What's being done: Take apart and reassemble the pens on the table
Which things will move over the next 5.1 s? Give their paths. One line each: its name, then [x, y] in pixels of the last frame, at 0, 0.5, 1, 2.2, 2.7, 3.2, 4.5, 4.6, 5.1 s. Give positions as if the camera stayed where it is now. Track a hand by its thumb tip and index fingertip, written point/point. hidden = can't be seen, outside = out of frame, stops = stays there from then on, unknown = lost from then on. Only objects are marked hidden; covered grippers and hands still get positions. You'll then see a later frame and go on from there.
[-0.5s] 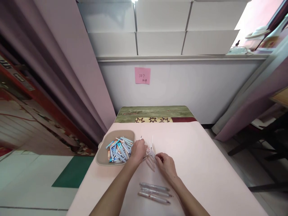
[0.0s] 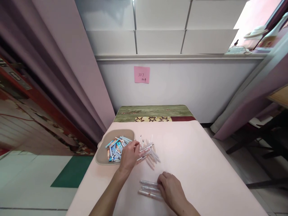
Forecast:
pale grey pen: [152, 184] [148, 151] [145, 147] [148, 150] [153, 155] [155, 160] hidden hidden hidden
translucent white pen: [152, 189] [152, 189] [152, 189] [152, 189] [152, 189] [152, 189] [155, 154] [152, 153] [140, 155]
left hand: [139, 145]/[141, 146] [151, 150]/[151, 148] [147, 145]/[145, 144] [149, 146]/[147, 145] [148, 153]/[145, 151] [142, 146]/[139, 149] [127, 162]/[128, 162] [124, 165]/[125, 168] [143, 154]/[145, 150]
right hand: [162, 184]/[159, 185] [153, 154]/[149, 162] [152, 152]/[151, 156] [155, 151]/[151, 161] [159, 156]/[158, 162] [159, 165]/[159, 168] [158, 161]/[157, 161] [154, 161]/[153, 159] [146, 159]/[144, 162]

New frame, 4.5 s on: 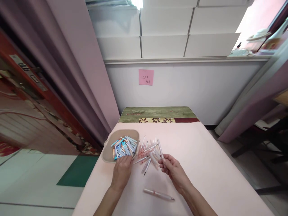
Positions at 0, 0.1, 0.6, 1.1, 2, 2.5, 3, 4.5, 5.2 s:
translucent white pen: [161, 152] [158, 150] [147, 151] [148, 149] [148, 147] [159, 156] [156, 156] hidden hidden
white and peach pen: [159, 195] [159, 195] [159, 195] [159, 195] [159, 195] [159, 195] [159, 195] [161, 164] [151, 154]
left hand: [132, 160]/[133, 160] [129, 163]/[130, 165] [149, 151]/[150, 148] [149, 144]/[148, 144] [150, 143]/[148, 143] [138, 138]/[136, 137] [147, 158]/[148, 154] [146, 154]/[147, 152] [151, 150]/[150, 150]
right hand: [163, 158]/[162, 159] [159, 158]/[158, 157] [152, 156]/[150, 160] [153, 151]/[152, 160] [153, 152]/[152, 156] [163, 159]/[164, 163] [159, 155]/[157, 159] [162, 171]/[164, 175] [156, 155]/[154, 165]

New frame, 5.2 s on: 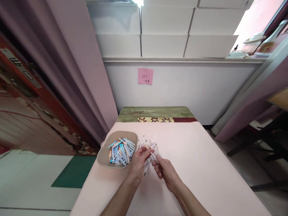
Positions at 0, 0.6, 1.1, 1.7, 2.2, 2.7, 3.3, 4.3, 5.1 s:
left hand: [151, 149]/[150, 149] [150, 148]/[148, 147] [149, 147]/[147, 146] [148, 150]/[149, 151] [143, 145]/[143, 144] [147, 165]/[146, 159] [135, 172]/[136, 163] [133, 167]/[134, 160] [150, 168]/[150, 156]
right hand: [156, 155]/[154, 165] [155, 155]/[154, 162] [156, 154]/[153, 159] [158, 158]/[156, 161] [156, 158]/[155, 161] [158, 142]/[158, 143] [158, 143]/[155, 141] [166, 147]/[164, 146] [161, 148]/[160, 152]

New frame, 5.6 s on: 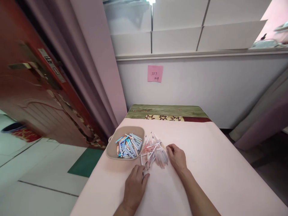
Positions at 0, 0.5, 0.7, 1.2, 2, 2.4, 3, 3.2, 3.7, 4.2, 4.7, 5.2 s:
left hand: [146, 173]/[147, 168] [142, 171]/[146, 164] [140, 171]/[143, 162] [148, 175]/[153, 164] [147, 175]/[151, 163] [147, 172]/[151, 164] [146, 175]/[144, 167] [144, 174]/[145, 168] [139, 173]/[140, 168] [138, 164]/[140, 157] [157, 131]/[165, 146] [157, 117]/[169, 140]
right hand: [169, 147]/[167, 149] [169, 147]/[167, 149] [170, 147]/[168, 148] [162, 157]/[165, 156] [164, 153]/[165, 145] [170, 150]/[169, 147] [175, 151]/[174, 156] [172, 154]/[172, 158] [176, 150]/[174, 155] [174, 149]/[173, 155] [175, 130]/[171, 146] [185, 116]/[179, 139]

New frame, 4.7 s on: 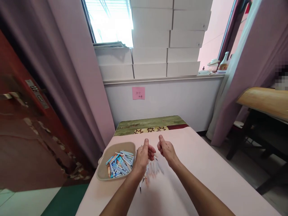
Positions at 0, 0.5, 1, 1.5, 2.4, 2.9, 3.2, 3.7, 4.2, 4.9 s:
white pen refill: [140, 185] [140, 185] [140, 179] [140, 174] [141, 154] [138, 158] [141, 160] [144, 164] [143, 165] [142, 175]
translucent pen front barrel: [161, 170] [161, 170] [161, 170] [161, 167] [159, 171] [156, 175] [154, 175] [151, 179] [150, 180] [146, 181]
left hand: [147, 140]/[155, 151] [145, 127]/[157, 144] [149, 167]/[145, 175] [142, 180]/[140, 185] [149, 159]/[148, 157] [144, 163]/[144, 160] [147, 165]/[147, 162] [149, 170]/[149, 169] [147, 169]/[149, 170] [147, 177]/[148, 175]
right hand: [160, 136]/[159, 150] [163, 124]/[163, 141] [164, 159]/[166, 163] [165, 170]/[165, 170] [160, 172]/[162, 177] [157, 177]/[158, 180] [155, 178]/[156, 181] [151, 183]/[152, 183] [151, 185]/[151, 185] [153, 177]/[153, 176]

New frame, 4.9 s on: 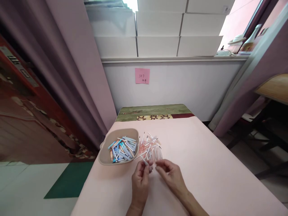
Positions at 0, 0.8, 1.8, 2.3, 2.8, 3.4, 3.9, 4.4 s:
white pen refill: [145, 161] [143, 159] [142, 157] [145, 156] [149, 156] hidden hidden hidden
translucent pen front barrel: [149, 168] [143, 168] [142, 166] [143, 164] [143, 164] [148, 169] [158, 174] [161, 174]
white pen rear barrel: hidden hidden hidden [157, 136] [164, 146] [163, 153] [162, 150] [163, 147]
left hand: [151, 165]/[151, 163] [146, 164]/[143, 159] [144, 164]/[143, 162] [145, 164]/[144, 162] [148, 162]/[147, 159] [153, 168]/[152, 164] [157, 165]/[163, 170] [161, 164]/[167, 169]
right hand: [157, 165]/[156, 164] [156, 145]/[157, 146] [156, 138]/[153, 137] [159, 137]/[156, 136] [171, 143]/[169, 145] [170, 145]/[168, 149] [163, 151]/[157, 152] [164, 151]/[158, 153]

